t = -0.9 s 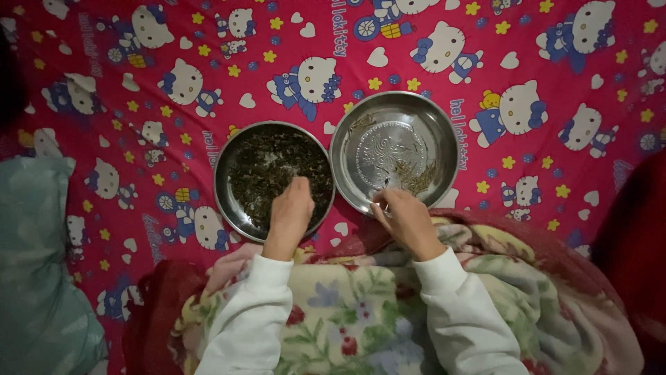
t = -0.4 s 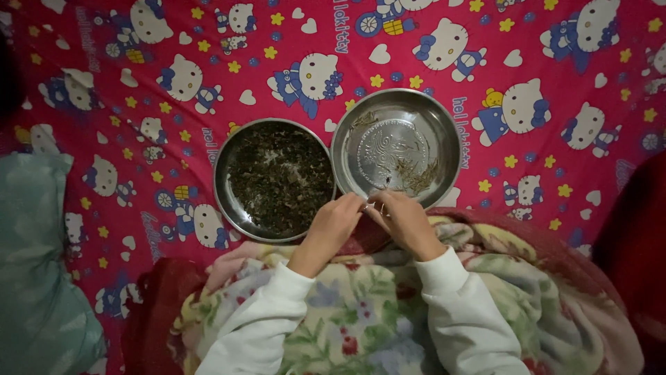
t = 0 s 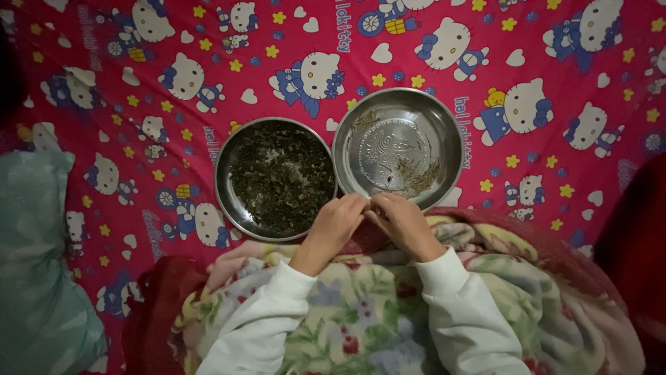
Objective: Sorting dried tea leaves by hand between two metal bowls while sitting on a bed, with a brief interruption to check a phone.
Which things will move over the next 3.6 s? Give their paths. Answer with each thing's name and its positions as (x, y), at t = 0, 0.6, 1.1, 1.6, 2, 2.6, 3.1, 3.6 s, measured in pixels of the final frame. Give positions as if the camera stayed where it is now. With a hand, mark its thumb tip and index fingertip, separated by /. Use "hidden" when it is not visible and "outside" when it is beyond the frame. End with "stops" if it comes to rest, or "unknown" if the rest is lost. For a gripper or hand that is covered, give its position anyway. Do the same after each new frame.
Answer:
small bunch of dried tea stems: (375, 210) (384, 211) (391, 205) (390, 204) (390, 205) (389, 206) (389, 207) (385, 212)
left hand: (364, 214)/(368, 202) (353, 205)/(350, 197) (255, 185)/(238, 178) (244, 190)/(239, 183) (251, 189)/(243, 186) (254, 189)/(243, 187) (262, 188)/(255, 177) (345, 203)/(346, 200)
right hand: (366, 215)/(372, 212) (371, 209)/(376, 207) (376, 202)/(381, 201) (377, 203)/(380, 200) (377, 203)/(378, 201) (376, 204)/(378, 202) (376, 205)/(379, 203) (366, 210)/(372, 206)

